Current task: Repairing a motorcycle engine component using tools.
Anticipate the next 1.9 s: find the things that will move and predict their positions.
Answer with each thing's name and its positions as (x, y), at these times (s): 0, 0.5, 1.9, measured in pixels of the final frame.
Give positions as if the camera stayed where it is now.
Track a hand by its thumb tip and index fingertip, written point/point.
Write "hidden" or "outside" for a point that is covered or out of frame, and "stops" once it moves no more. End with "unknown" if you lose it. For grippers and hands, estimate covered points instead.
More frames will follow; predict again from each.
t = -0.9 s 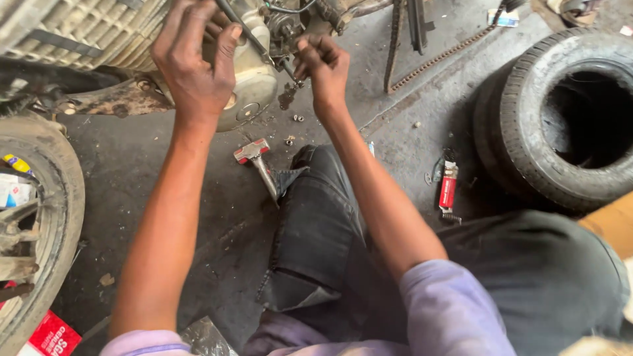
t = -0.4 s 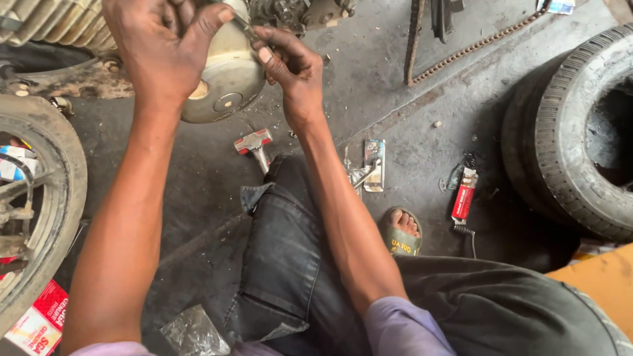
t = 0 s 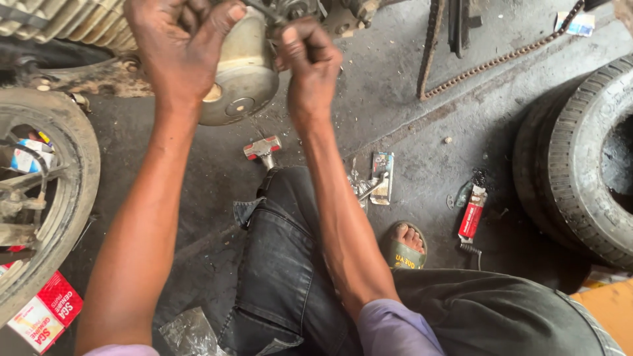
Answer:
black sleeved cable: (265, 12) (234, 17) (210, 31)
left hand: (246, 1)/(220, 22) (211, 13)/(210, 17) outside
right hand: (286, 32)/(282, 42) (258, 19)/(262, 31) (244, 49)/(257, 45)

